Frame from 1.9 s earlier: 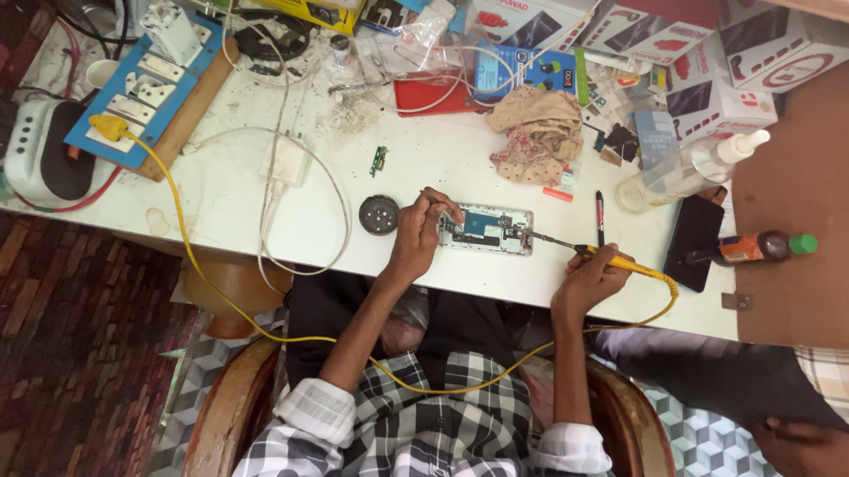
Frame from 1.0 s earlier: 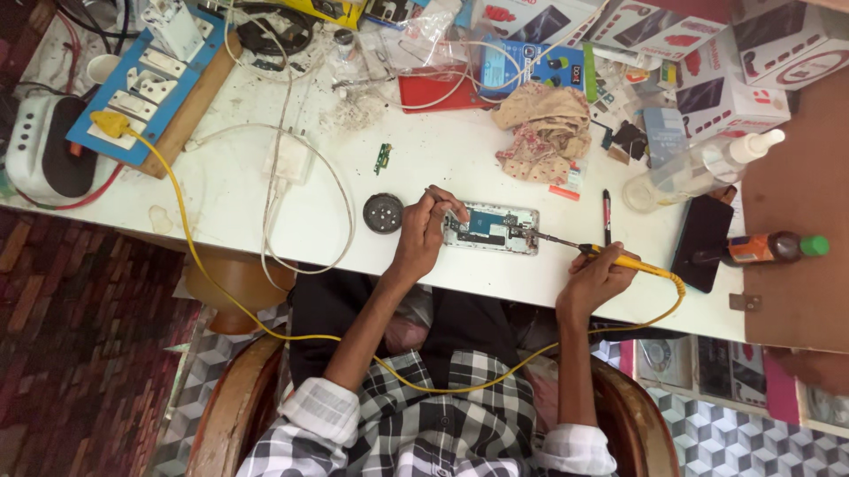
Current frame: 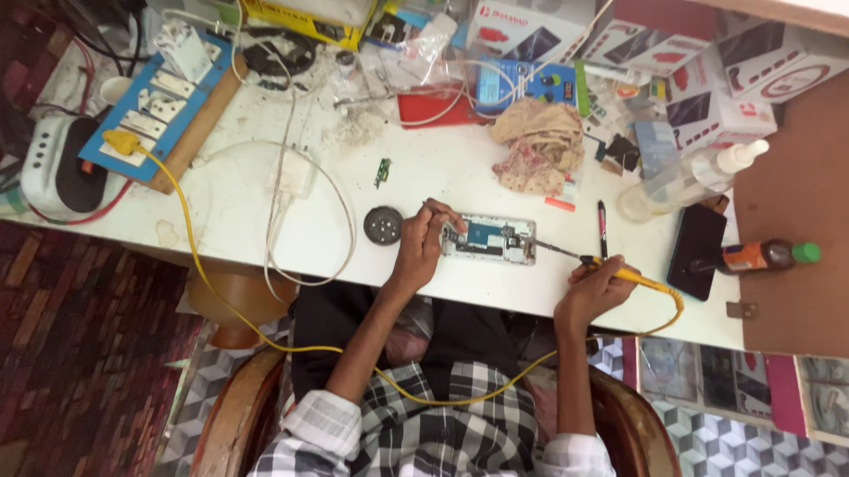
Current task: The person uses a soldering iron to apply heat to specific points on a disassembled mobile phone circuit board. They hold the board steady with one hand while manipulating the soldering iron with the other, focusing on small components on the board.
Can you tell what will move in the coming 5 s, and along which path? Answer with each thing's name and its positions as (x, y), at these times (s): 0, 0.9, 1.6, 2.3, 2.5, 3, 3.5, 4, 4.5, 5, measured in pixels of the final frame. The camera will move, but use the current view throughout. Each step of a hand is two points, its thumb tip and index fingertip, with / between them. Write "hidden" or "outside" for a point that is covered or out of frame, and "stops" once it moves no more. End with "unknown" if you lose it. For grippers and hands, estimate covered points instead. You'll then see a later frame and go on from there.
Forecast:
metal tweezers: (442, 216) (440, 215) (438, 214) (434, 208) (424, 209) (444, 207) (462, 205) (477, 204) (473, 188) (468, 184)
left hand: (440, 212)/(453, 220) (442, 210)/(452, 219) (439, 210)/(451, 218) (432, 198)/(444, 206) (420, 196)/(436, 201) (464, 255)/(452, 205) (469, 221)/(452, 196) (486, 227)/(453, 184) (472, 186)/(485, 191) (465, 168)/(476, 173)
right hand: (622, 256)/(607, 263) (620, 255)/(608, 262) (625, 254)/(609, 263) (629, 258)/(616, 262) (626, 258)/(615, 263) (624, 257)/(615, 264) (630, 260)/(617, 267) (624, 260)/(615, 266) (625, 251)/(610, 263) (604, 249)/(593, 257)

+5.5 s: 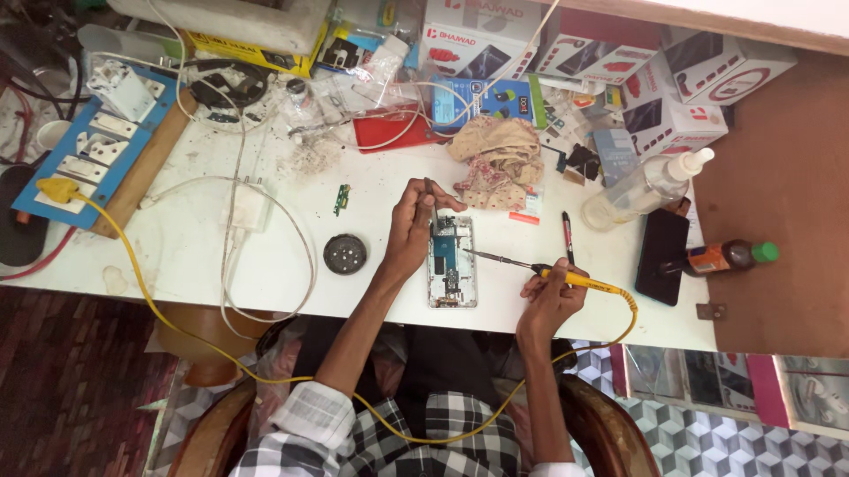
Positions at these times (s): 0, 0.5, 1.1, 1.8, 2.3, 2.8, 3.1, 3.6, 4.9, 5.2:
left hand: (430, 194)/(441, 199) (439, 201)/(450, 208) (430, 207)/(441, 211) (428, 198)/(439, 200) (430, 198)/(443, 202) (430, 200)/(442, 204) (436, 201)/(444, 204) (447, 215)/(456, 219) (427, 207)/(436, 207) (425, 206)/(442, 210)

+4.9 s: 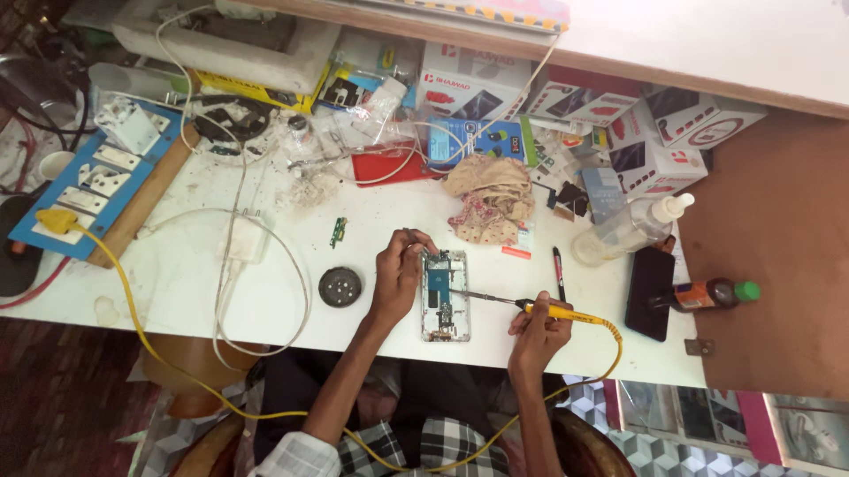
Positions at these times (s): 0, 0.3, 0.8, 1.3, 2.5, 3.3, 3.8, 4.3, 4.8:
left hand: (417, 244)/(426, 244) (416, 243)/(432, 247) (423, 243)/(437, 250) (421, 248)/(430, 254) (422, 254)/(426, 261) stops

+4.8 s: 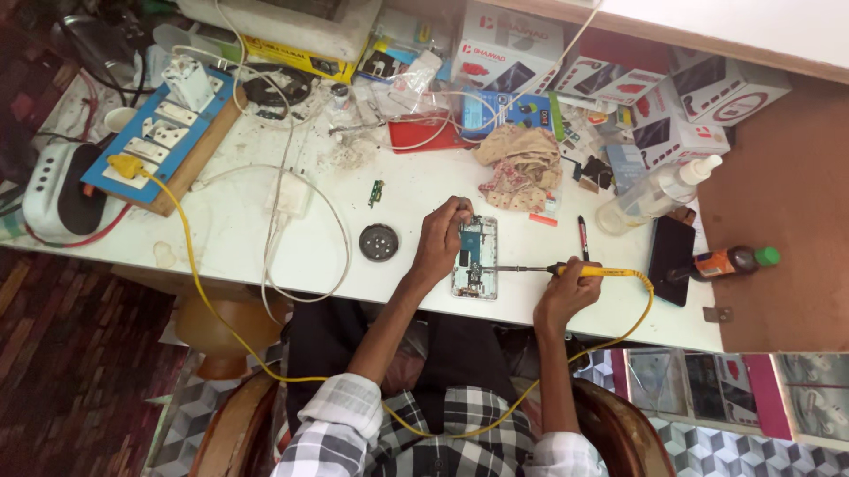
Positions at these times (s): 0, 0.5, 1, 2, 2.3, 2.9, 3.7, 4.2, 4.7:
yellow soldering iron: (561, 270) (578, 268) (582, 264) (566, 268) (563, 269) (568, 271) (559, 259) stops
right hand: (577, 256)/(573, 268) (602, 259)/(595, 266) (597, 257)/(587, 261) (592, 260)/(583, 264) (590, 261)/(582, 267) (595, 261)/(586, 266) (580, 253)/(566, 260) stops

